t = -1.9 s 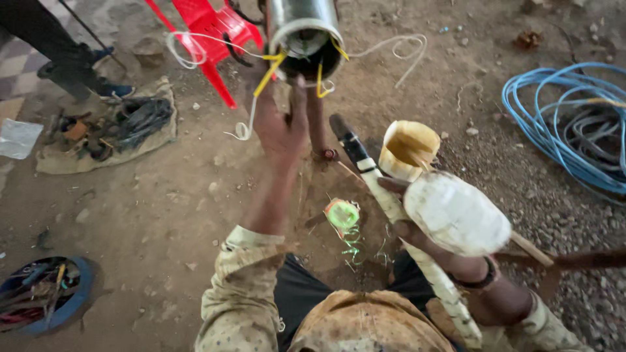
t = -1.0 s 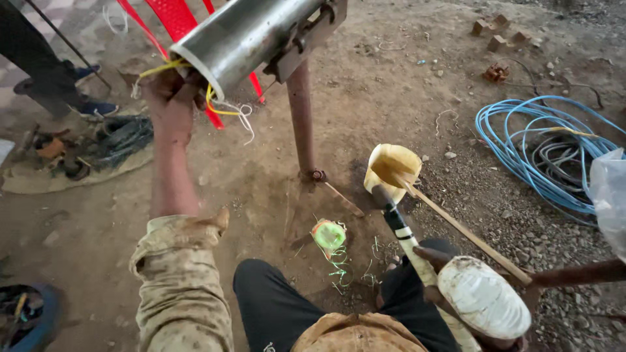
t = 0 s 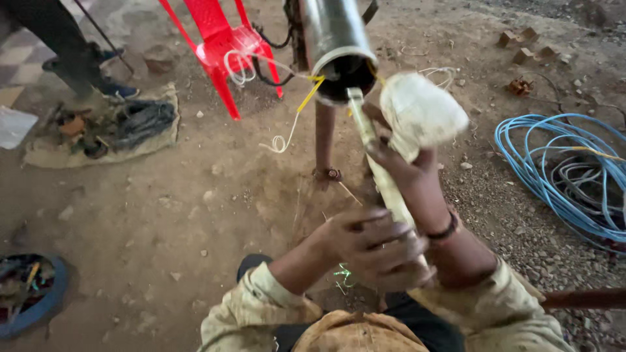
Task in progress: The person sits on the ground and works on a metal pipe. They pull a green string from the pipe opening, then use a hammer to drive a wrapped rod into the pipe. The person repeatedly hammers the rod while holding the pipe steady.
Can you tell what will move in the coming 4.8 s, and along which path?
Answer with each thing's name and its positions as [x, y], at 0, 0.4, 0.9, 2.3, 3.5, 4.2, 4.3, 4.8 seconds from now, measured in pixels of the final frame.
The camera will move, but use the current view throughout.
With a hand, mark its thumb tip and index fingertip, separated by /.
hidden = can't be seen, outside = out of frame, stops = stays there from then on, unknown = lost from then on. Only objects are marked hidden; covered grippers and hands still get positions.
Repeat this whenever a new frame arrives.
shiny metal pipe with yellow wires: [337, 39] [337, 39] [337, 39] [337, 39] [331, 41] [354, 87] stops
hammer with white wrapped head: [419, 125] [542, 113] [421, 112] [449, 94] [451, 230] [401, 99] [402, 103] [465, 145]
tape-wrapped rod with dark tip: [387, 186] [367, 169] [358, 169] [341, 167] [420, 262] [379, 192] [376, 187] [359, 183]
left hand: [393, 242]/[393, 239] [419, 242]/[402, 236] [408, 242]/[390, 233] [381, 242]/[374, 232] [316, 86]/[306, 68] [431, 273]/[426, 267] [435, 267]/[421, 254] [409, 257]/[401, 255]
right hand: [381, 156]/[384, 124] [408, 148]/[420, 122] [401, 141]/[413, 138] [406, 145]/[410, 144] [420, 265]/[426, 235] [374, 153]/[378, 132] [392, 145]/[387, 130] [442, 171]/[443, 160]

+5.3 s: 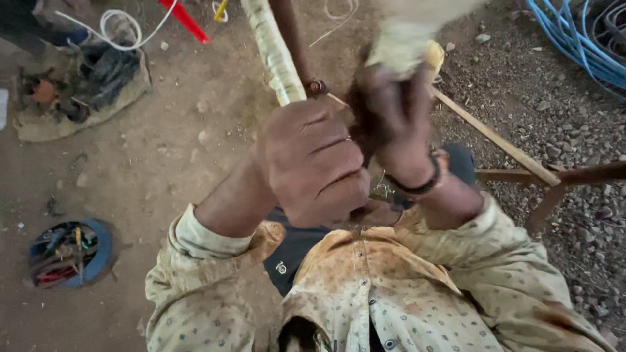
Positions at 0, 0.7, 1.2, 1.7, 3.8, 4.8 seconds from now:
hammer with white wrapped head: [411, 24] [399, 2] [302, 32] [345, 60] [458, 113] outside
tape-wrapped rod with dark tip: [288, 86] [286, 80] [254, 75] [263, 96] [389, 159] [296, 77]
left hand: [351, 178]/[346, 171] [347, 180]/[346, 168] [326, 178]/[315, 163] [359, 223]/[321, 202] outside [391, 191]/[366, 178]
right hand: [374, 67]/[369, 52] [367, 73]/[365, 65] [316, 88]/[320, 63] [323, 114]/[325, 90] [394, 162]/[394, 132] [371, 18]/outside

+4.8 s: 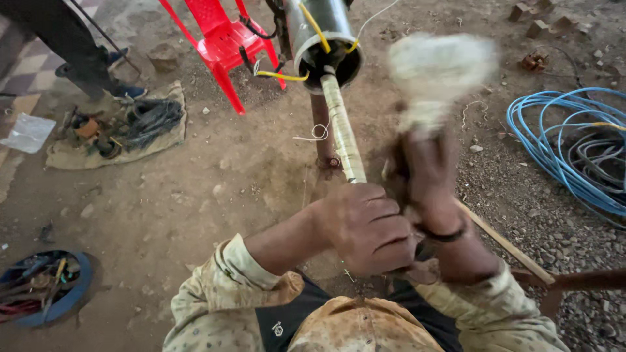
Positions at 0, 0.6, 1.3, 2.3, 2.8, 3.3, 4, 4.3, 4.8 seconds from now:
shiny metal pipe with yellow wires: [323, 29] [323, 29] [323, 29] [308, 36] [323, 34] [316, 29] stops
hammer with white wrapped head: [435, 86] [490, 103] [505, 92] [436, 203] [448, 194] [464, 177] [549, 69] [475, 75] [454, 136]
tape-wrapped rod with dark tip: [351, 164] [355, 166] [334, 171] [388, 226] [400, 221] [404, 210] [353, 153] [353, 161] [375, 179]
left hand: [412, 254]/[394, 240] [417, 253]/[407, 240] [397, 268]/[379, 251] [289, 74]/[277, 82] [313, 78]/[322, 89] [328, 99]/[336, 115] [434, 256]/[397, 228] [432, 277]/[392, 242] [430, 329]/[416, 296]
right hand: [401, 136]/[394, 122] [452, 147]/[448, 142] [453, 146]/[450, 140] [397, 243]/[395, 217] [409, 233]/[408, 211] [408, 221]/[411, 188] [432, 129]/[423, 143] [439, 127]/[436, 123] [409, 180]/[407, 157]

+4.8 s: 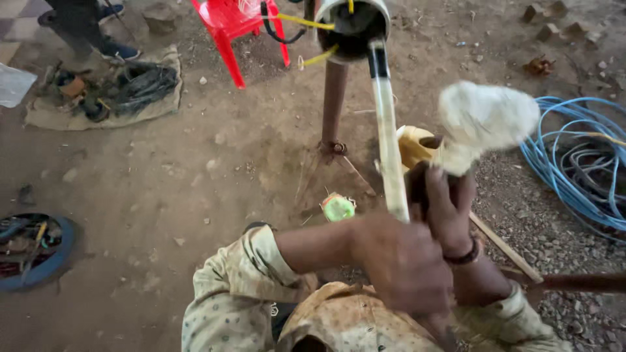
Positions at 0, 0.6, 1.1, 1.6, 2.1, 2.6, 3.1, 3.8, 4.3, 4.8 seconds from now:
shiny metal pipe with yellow wires: [353, 12] [353, 12] outside outside outside outside outside outside outside [342, 3]
hammer with white wrapped head: [477, 129] [492, 194] [476, 202] [462, 119] [487, 59] [560, 84] [474, 95] [440, 187] [445, 178] [448, 103]
tape-wrapped rod with dark tip: [391, 166] [434, 221] [426, 231] [403, 170] [382, 140] [380, 144] [378, 146] [397, 218] [400, 215] [398, 162]
left hand: [435, 317]/[424, 285] [342, 73]/[328, 58] [331, 48]/[324, 45] [367, 171]/[359, 155] [451, 234]/[417, 219] [450, 232]/[418, 217] [435, 232]/[414, 225] [326, 64]/[302, 46] [318, 28]/outside [399, 281]/[431, 251]
right hand: [425, 171]/[424, 146] [434, 227]/[443, 193] [426, 235]/[431, 204] [399, 162]/[407, 125] [443, 108]/[430, 100] [490, 137]/[483, 127] [428, 145]/[431, 139] [399, 225]/[405, 197] [401, 219]/[404, 190] [398, 164]/[401, 129]

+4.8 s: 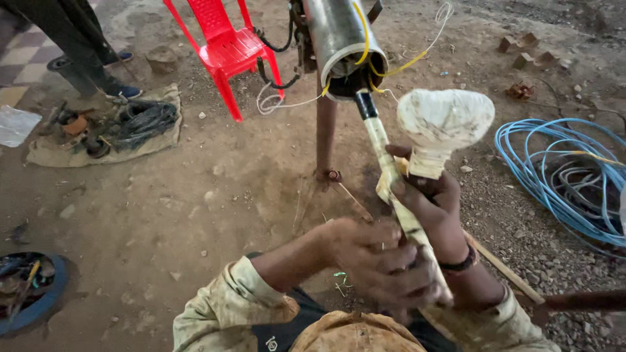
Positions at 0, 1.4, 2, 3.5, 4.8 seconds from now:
hammer with white wrapped head: [440, 134] [449, 100] [519, 110] [454, 125] [481, 100]
tape-wrapped rod with dark tip: [399, 191] [386, 169] [379, 169] [371, 178] [379, 165]
left hand: [410, 309]/[439, 277] [482, 241]/[427, 229] [443, 239]/[419, 231] [433, 249]/[417, 245] [469, 241]/[422, 231]
right hand: [399, 192]/[398, 159] [448, 158]/[458, 145] [463, 171]/[471, 165] [436, 172]/[422, 170] [455, 183]/[456, 161]

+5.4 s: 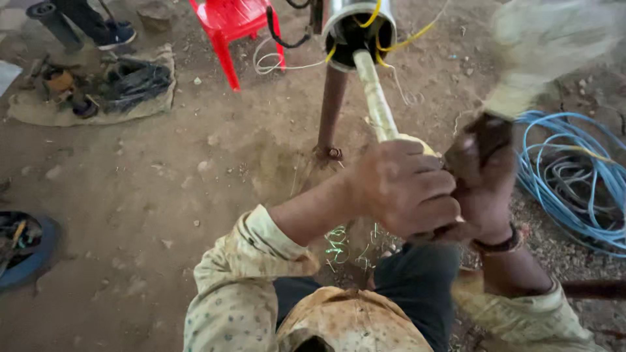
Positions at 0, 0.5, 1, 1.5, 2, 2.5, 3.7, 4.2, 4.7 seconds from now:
hammer with white wrapped head: [538, 61] [466, 85] [405, 99] [583, 121] [453, 111] [464, 180] [480, 90] [561, 64] [569, 89]
tape-wrapped rod with dark tip: [387, 135] [384, 140] [369, 148] [384, 129] [368, 156] [421, 242] [420, 175] [397, 144] [409, 138]
left hand: [471, 215]/[434, 204] [428, 217]/[425, 213] [416, 222]/[413, 216] [484, 220]/[434, 202] [434, 249]/[421, 247] [391, 228]/[397, 222] [401, 141]/[392, 123] [442, 223]/[439, 216] [467, 220]/[468, 210]
right hand: [460, 154]/[473, 140] [439, 157]/[428, 149] [428, 154]/[405, 150] [507, 162]/[514, 143] [431, 172]/[417, 167] [417, 234]/[423, 208] [417, 172]/[418, 131] [475, 133]/[444, 129] [499, 169]/[491, 159]

